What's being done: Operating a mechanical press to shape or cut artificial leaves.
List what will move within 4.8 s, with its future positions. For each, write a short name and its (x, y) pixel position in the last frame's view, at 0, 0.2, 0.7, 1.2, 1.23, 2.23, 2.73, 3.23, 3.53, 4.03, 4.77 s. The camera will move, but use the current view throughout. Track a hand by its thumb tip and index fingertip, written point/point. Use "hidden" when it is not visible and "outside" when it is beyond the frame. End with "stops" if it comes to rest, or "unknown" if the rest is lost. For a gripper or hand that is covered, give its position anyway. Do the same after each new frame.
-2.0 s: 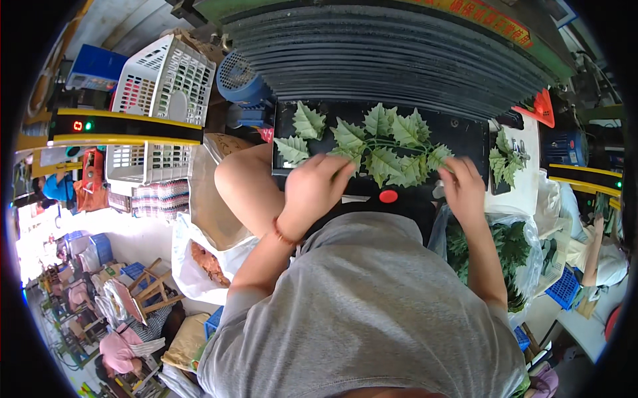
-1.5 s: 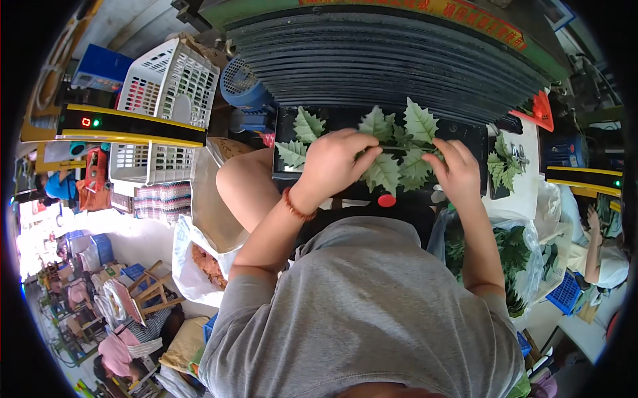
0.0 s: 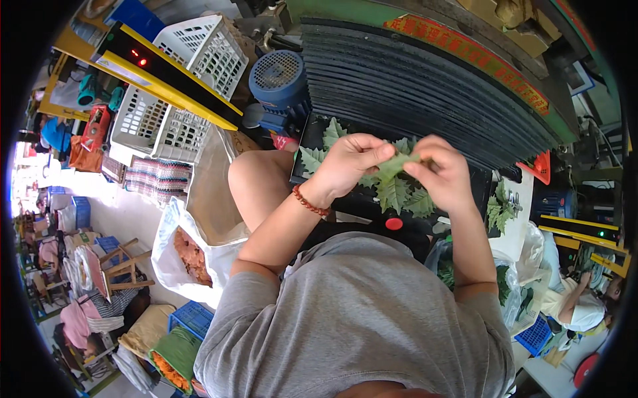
light green artificial leaf: hidden hidden hidden hidden hidden (435, 121) (406, 85) (407, 65) (437, 22) (426, 13) (433, 12)
light green artificial leaf: hidden hidden hidden hidden hidden (433, 115) (408, 85) (406, 66) (413, 84) (402, 78) (430, 31)
light green artificial leaf: (397, 163) (365, 148) (356, 125) (382, 129) (387, 137) (429, 115) (406, 86) (407, 69) (413, 89) (403, 82) (382, 99)
left hand: (385, 144)/(380, 148) (374, 135)/(368, 141) (360, 114)/(358, 122) (389, 115)/(395, 105) (393, 117)/(399, 105) (425, 101)/(419, 109) (402, 79)/(392, 89) (403, 61)/(393, 70) (405, 70)/(399, 78) (392, 73)/(391, 68) (383, 94)/(376, 69)
right hand: (407, 173)/(412, 171) (413, 181)/(416, 177) (423, 165)/(423, 161) (414, 156)/(413, 152) (410, 155)/(409, 151) (469, 120)/(466, 112) outside (425, 34)/(422, 39) (439, 7)/(441, 6) (425, 19)/(425, 11) (430, 40)/(433, 34)

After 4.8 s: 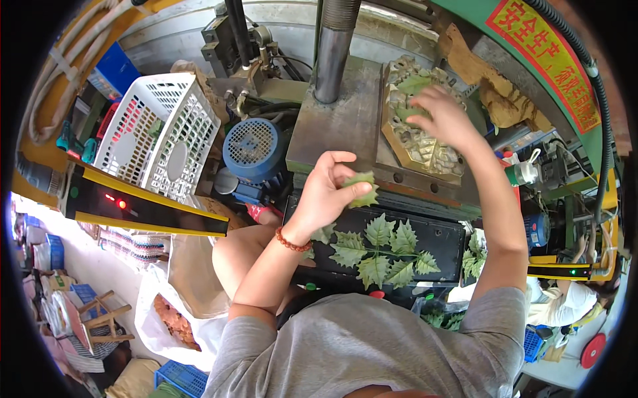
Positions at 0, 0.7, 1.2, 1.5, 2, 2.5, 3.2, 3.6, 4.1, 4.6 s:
light green artificial leaf: (361, 189) (416, 113) (436, 87) (444, 94) stops
grey-green artificial leaf: hidden hidden (319, 224) (319, 224) (314, 224) (352, 259) (398, 204) (348, 196) (372, 182) (390, 195)
grey-green artificial leaf: hidden hidden hidden hidden (314, 222) (353, 260) (400, 204) (408, 250) (451, 164) (433, 184)
left hand: (363, 186)/(355, 159) (391, 173)/(384, 151) (286, 211)/(285, 209) (308, 210)/(298, 212) (305, 204)/(299, 205) (351, 236)/(347, 248) (388, 208)/(381, 212) (376, 200)/(373, 202) (355, 161)/(359, 161) (400, 193)/(397, 200)
right hand: (408, 121)/(411, 113) (440, 116)/(440, 122) (444, 96)/(447, 97) (448, 94)/(449, 94) (334, 226)/(340, 224) (357, 258)/(365, 264) (404, 204)/(407, 205) (410, 234)/(418, 228) (465, 172)/(461, 171) (448, 176)/(446, 165)

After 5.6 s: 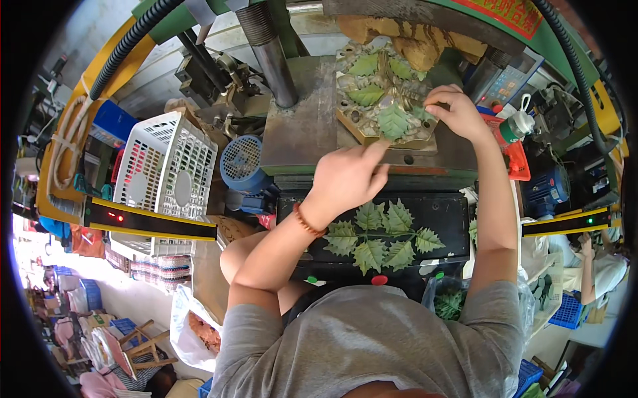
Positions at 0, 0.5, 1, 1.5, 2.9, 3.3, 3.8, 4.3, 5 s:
grey-green artificial leaf: (423, 113) (411, 102) (412, 97) (405, 99) (408, 96) hidden hidden hidden hidden
artificial leaf sprig: hidden hidden hidden hidden (420, 131) (381, 215) (380, 217) (383, 218) (384, 232)
left hand: (373, 166)/(375, 144) (385, 161)/(387, 134) (383, 163)/(387, 139) (364, 142)/(366, 137) (343, 222)/(337, 232) (312, 267)/(299, 273) (317, 276)/(301, 280) (349, 236)/(347, 229) (366, 237)/(360, 227)
right hand: (432, 103)/(425, 92) (419, 99)/(420, 99) (421, 89)/(418, 86) (421, 100)/(419, 96) (427, 126)/(427, 126) (427, 248)/(439, 248) (436, 269)/(450, 275) (428, 237)/(428, 229) (413, 231)/(411, 222)

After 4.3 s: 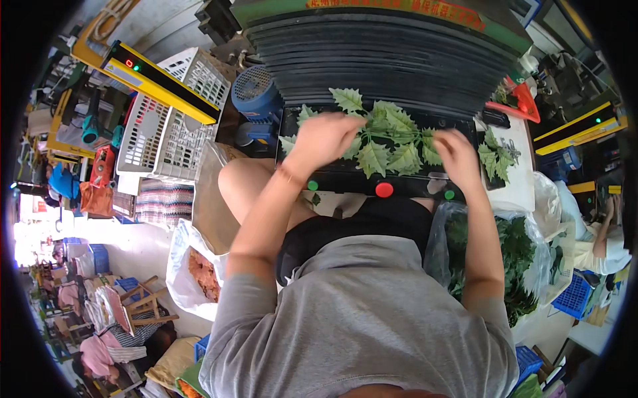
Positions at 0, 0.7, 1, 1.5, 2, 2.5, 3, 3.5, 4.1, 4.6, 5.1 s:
pale green artificial leaf: hidden hidden hidden hidden hidden hidden hidden (360, 117) (362, 86) (356, 64) (347, 47)
pale green artificial leaf: hidden hidden hidden hidden hidden hidden hidden (360, 117) (362, 87) (356, 65) (348, 48)
pale green artificial leaf: hidden hidden hidden (358, 129) (348, 98) (342, 90) (323, 87) (350, 91) (352, 64) (342, 40) (335, 29)
left hand: (352, 136)/(351, 130) (370, 140)/(365, 132) (364, 139)/(354, 130) (365, 121)/(363, 125) (343, 101)/(343, 104) (341, 95)/(337, 103) (348, 99)/(344, 105) (355, 99)/(347, 107) (357, 79)/(347, 87) (350, 60)/(342, 68) (339, 45)/(335, 52)
right hand: (435, 148)/(435, 141) (419, 142)/(417, 133) (410, 151)/(413, 140) (375, 128)/(373, 125) (372, 102)/(364, 98) (374, 101)/(372, 95) (385, 102)/(384, 97) (392, 87)/(392, 75) (410, 52)/(406, 44) outside outside

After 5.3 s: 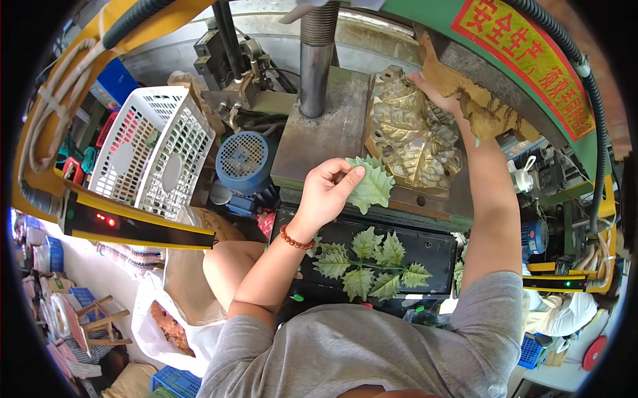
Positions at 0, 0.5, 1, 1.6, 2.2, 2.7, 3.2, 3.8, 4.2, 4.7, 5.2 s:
pale green artificial leaf: (369, 184) (409, 97) (395, 99) (397, 98) stops
pale green artificial leaf: (369, 184) (364, 175) (355, 189) (399, 127) stops
pale green artificial leaf: (369, 184) (364, 174) (355, 189) (356, 200) (394, 136) (436, 105) (432, 109) stops
pale green artificial leaf: hidden hidden hidden hidden hidden (365, 195) (363, 207) (385, 236) (439, 135) (435, 177) (437, 143)
pale green artificial leaf: hidden hidden hidden hidden hidden (365, 196) (345, 197) (380, 233) (385, 195) (370, 187) (380, 233)
left hand: (359, 172)/(354, 178) (353, 159)/(347, 169) (344, 179)/(340, 185) (358, 193)/(357, 186) (365, 197)/(365, 180) (356, 189)/(350, 182) (340, 183)/(332, 188) (371, 207)/(371, 211) (364, 183)/(366, 183) (360, 183)/(362, 188) (391, 208)/(383, 216)
right hand: (408, 74)/(405, 78) (405, 87)/(405, 85) (405, 97)/(399, 87) (396, 118)/(396, 111) (416, 147)/(418, 149) (434, 111)/(440, 116) (392, 234)/(391, 233) (406, 219)/(404, 215) (448, 132)/(450, 135) (434, 173)/(432, 161) (425, 180)/(421, 174)

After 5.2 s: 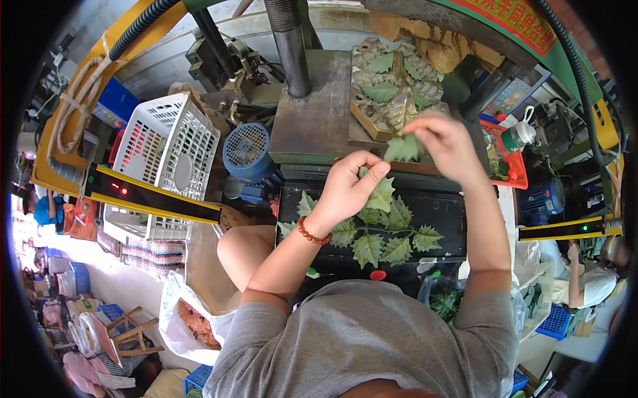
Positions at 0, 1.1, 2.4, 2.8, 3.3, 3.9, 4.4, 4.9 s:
pale green artificial leaf: (379, 192) (412, 114) (403, 118) stops
green artificial leaf: (404, 149) hidden (456, 210) (492, 216) (457, 214) (453, 231) (482, 221) hidden
left hand: (383, 165)/(378, 174) (432, 80)/(425, 87) (344, 50)/(361, 61) (350, 9)/(371, 9) (453, 206)/(452, 197) (407, 204)/(408, 205) (342, 8)/(361, 5) (371, 28)/(366, 14)
right hand: (414, 135)/(408, 129) (440, 80)/(431, 70) (459, 222)/(455, 223) (494, 236)/(493, 231) (464, 223)/(469, 212) (473, 242)/(474, 235) (488, 229)/(496, 225) (474, 141)/(472, 131)

